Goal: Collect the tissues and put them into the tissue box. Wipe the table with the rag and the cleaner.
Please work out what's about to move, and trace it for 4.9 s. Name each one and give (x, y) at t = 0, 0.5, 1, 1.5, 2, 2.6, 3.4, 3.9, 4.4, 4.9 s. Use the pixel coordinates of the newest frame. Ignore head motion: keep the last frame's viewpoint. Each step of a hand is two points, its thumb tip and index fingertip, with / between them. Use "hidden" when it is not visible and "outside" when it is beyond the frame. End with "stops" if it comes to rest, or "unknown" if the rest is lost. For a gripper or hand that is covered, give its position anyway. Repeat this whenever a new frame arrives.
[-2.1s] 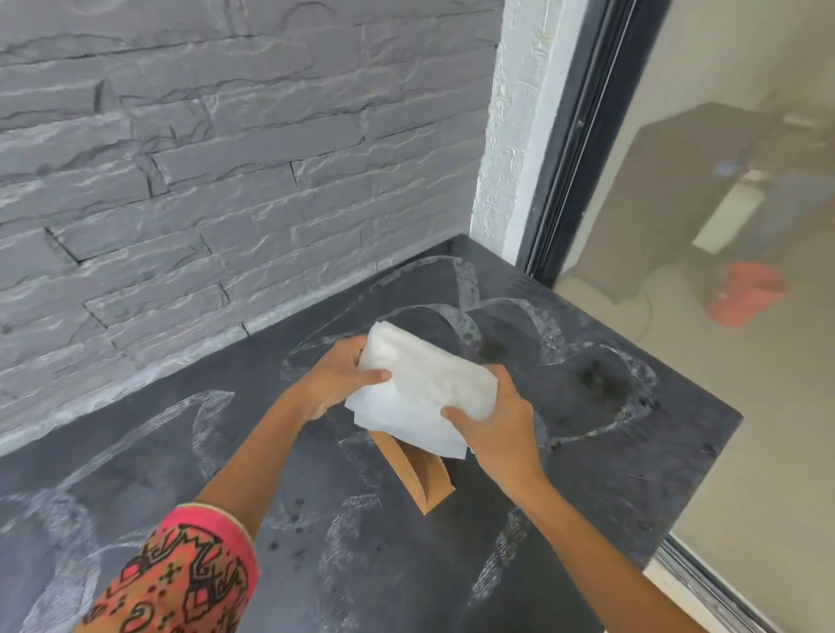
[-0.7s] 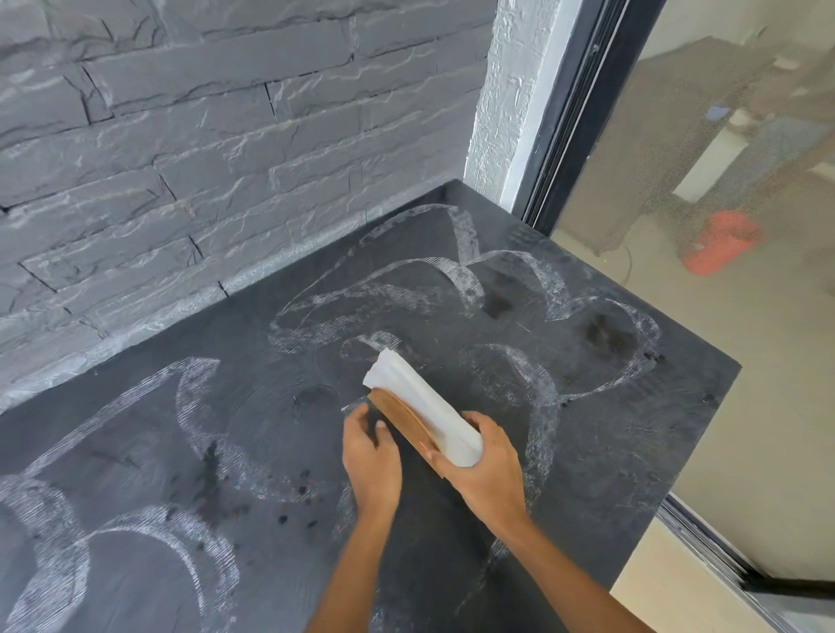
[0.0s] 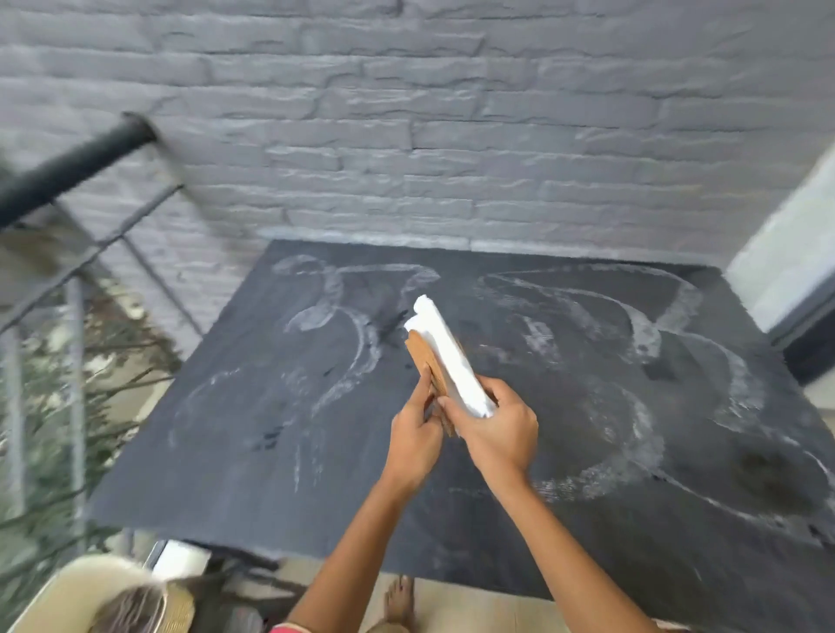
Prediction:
white paper tissues: (450, 355) (256, 520) outside stops
wooden tissue holder: (429, 369) (236, 529) outside outside outside hidden hidden outside stops
brown checked rag: (128, 611) (128, 611) (128, 611) (128, 611) (128, 611) (128, 611) (125, 628) (19, 626) (73, 529) (307, 495)
left hand: (429, 416)/(425, 364) (259, 609)/(229, 541) outside outside outside outside outside outside outside (114, 546)/(98, 548)
right hand: (440, 400)/(462, 386) (251, 603)/(286, 564) outside outside outside outside outside/(122, 608) (50, 598)/(32, 600) (140, 463)/(97, 454) (362, 408)/(304, 424)

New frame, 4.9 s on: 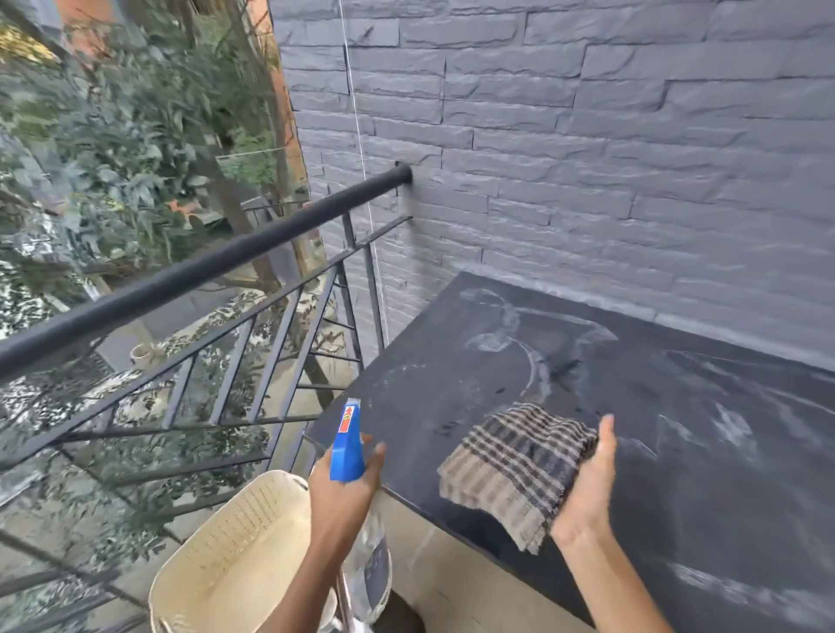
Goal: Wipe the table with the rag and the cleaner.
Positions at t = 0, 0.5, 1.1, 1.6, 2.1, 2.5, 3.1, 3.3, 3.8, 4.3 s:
spray bottle with blue trigger: (357, 509) (384, 529) (390, 491) (413, 405) (414, 354) (343, 347) (276, 374) (277, 384) (297, 367) (361, 334)
brown checked rag: (518, 470) (550, 409) (563, 377) (572, 350) (559, 331) (461, 358) (405, 432) (396, 380) (436, 356) (474, 350)
left hand: (379, 446)/(371, 442) (405, 463)/(389, 475) (422, 433)/(408, 437) (446, 362)/(434, 369) (446, 312)/(433, 322) (363, 308)/(363, 302) (290, 334)/(292, 334) (287, 343)/(288, 339) (310, 333)/(308, 324) (370, 305)/(370, 312)
right hand: (591, 412)/(524, 413) (575, 356)/(552, 362) (591, 327)/(570, 332) (596, 309)/(579, 309) (557, 309)/(541, 303) (432, 366)/(437, 357) (396, 464)/(363, 431) (354, 409)/(343, 381) (409, 369)/(402, 342) (444, 358)/(436, 332)

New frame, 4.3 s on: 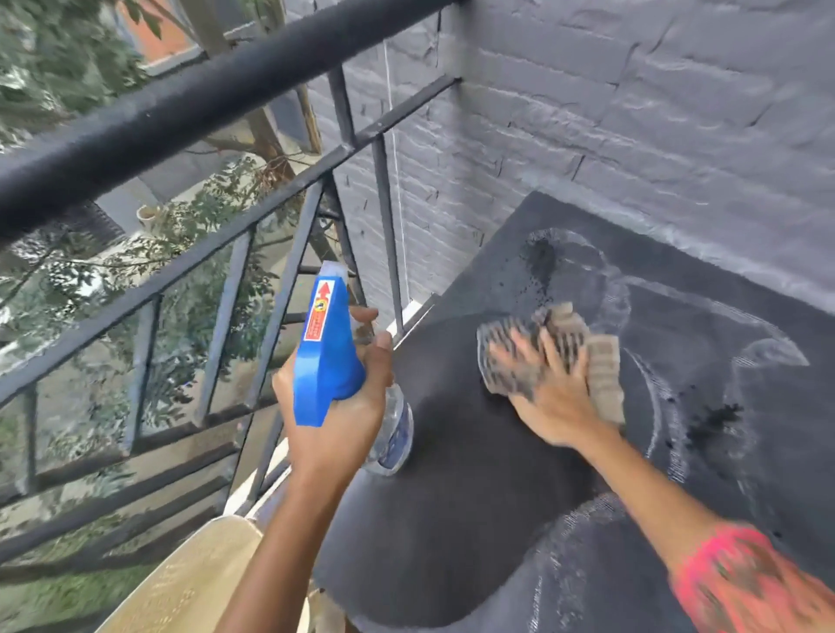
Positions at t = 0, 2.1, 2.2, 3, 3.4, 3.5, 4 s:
spray bottle with blue trigger: (355, 392) hidden hidden (467, 256) (474, 250) (476, 248) (485, 239)
brown checked rag: (553, 363) (534, 264) (540, 247) (590, 267) (593, 284) (611, 247) (621, 241)
right hand: (501, 373)/(491, 327) (490, 277)/(492, 241) (496, 242)/(509, 211) (537, 282)/(551, 253) (560, 284)/(570, 247) (566, 244)/(585, 218) (582, 243)/(589, 219)

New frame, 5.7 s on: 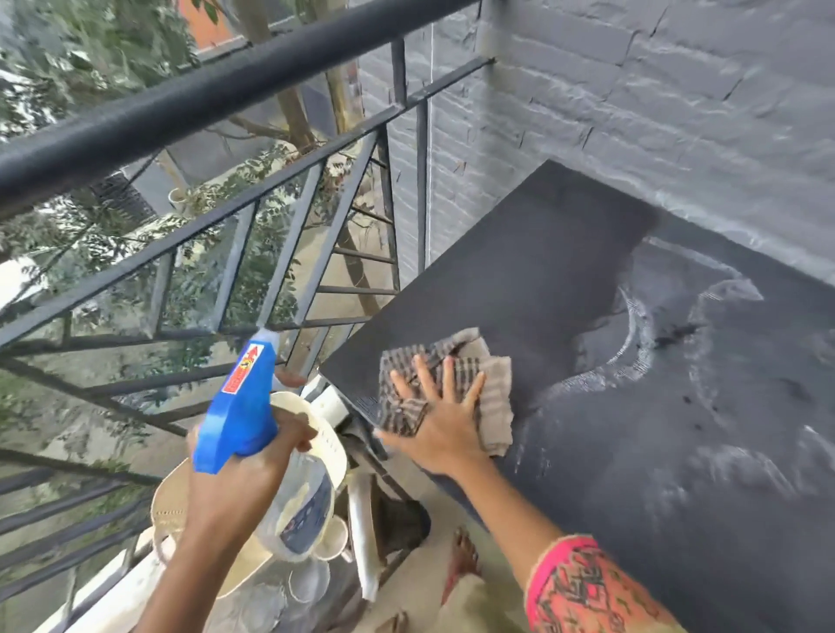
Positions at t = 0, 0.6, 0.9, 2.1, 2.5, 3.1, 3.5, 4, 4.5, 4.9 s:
spray bottle with blue trigger: (271, 459) outside outside (649, 405) (639, 325) (652, 179) (651, 170) stops
brown checked rag: (446, 389) (596, 555) outside outside outside (690, 287) (654, 231) (778, 284) (718, 293) (667, 281)
left hand: (302, 416)/(293, 433) (377, 608)/(390, 611) outside (695, 358)/(696, 361) (684, 294)/(678, 292) (675, 158)/(678, 153) (665, 164)/(662, 169) stops
right hand: (378, 428)/(391, 366) (612, 585)/(607, 504) outside outside outside (644, 277)/(658, 254) (614, 218)/(626, 201) (738, 267)/(757, 251) (680, 290)/(686, 260) (627, 297)/(623, 266)

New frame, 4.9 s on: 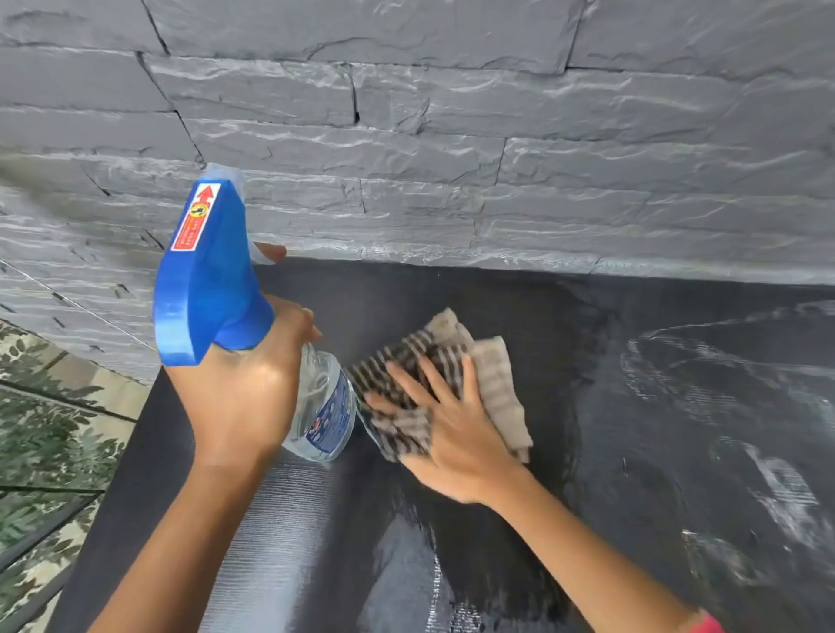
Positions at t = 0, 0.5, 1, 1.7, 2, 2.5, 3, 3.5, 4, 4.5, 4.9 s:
spray bottle with blue trigger: (274, 352) (278, 357) (205, 565) outside outside outside hidden hidden hidden hidden hidden
brown checked rag: (441, 392) (524, 325) (540, 393) (516, 477) outside outside outside outside outside outside outside
left hand: (295, 314)/(299, 332) (298, 314)/(306, 325) (229, 511)/(222, 469) outside outside outside unknown
right hand: (405, 450)/(378, 401) (475, 347)/(463, 302) (468, 409)/(460, 357) (451, 506)/(439, 442) outside outside outside outside outside outside outside

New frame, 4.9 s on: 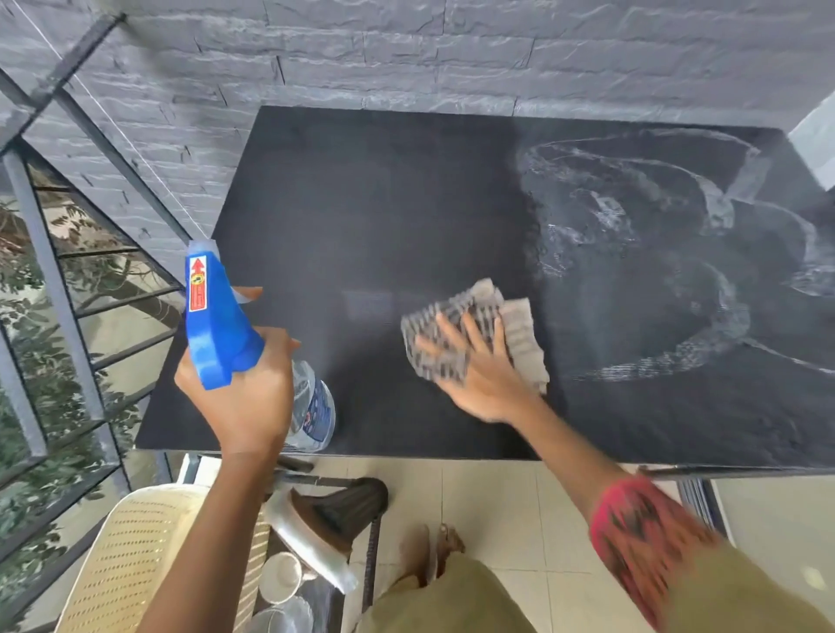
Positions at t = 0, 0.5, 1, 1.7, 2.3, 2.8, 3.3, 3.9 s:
spray bottle with blue trigger: (261, 369) (261, 370) (351, 410) (608, 614) (644, 486) (594, 279) (561, 189) (517, 67)
brown checked rag: (474, 339) (472, 349) (509, 438) outside outside outside (716, 133) (557, 143)
left hand: (268, 333)/(258, 299) (268, 327)/(257, 289) (365, 364)/(384, 333) (625, 556)/(626, 563) (660, 422)/(668, 424) (616, 234)/(619, 227) (576, 141)/(577, 137) (522, 52)/(520, 54)
right hand: (435, 374)/(419, 333) (410, 381)/(412, 332) (507, 481)/(469, 446) outside outside outside (717, 162)/(720, 97) (518, 156)/(517, 128)

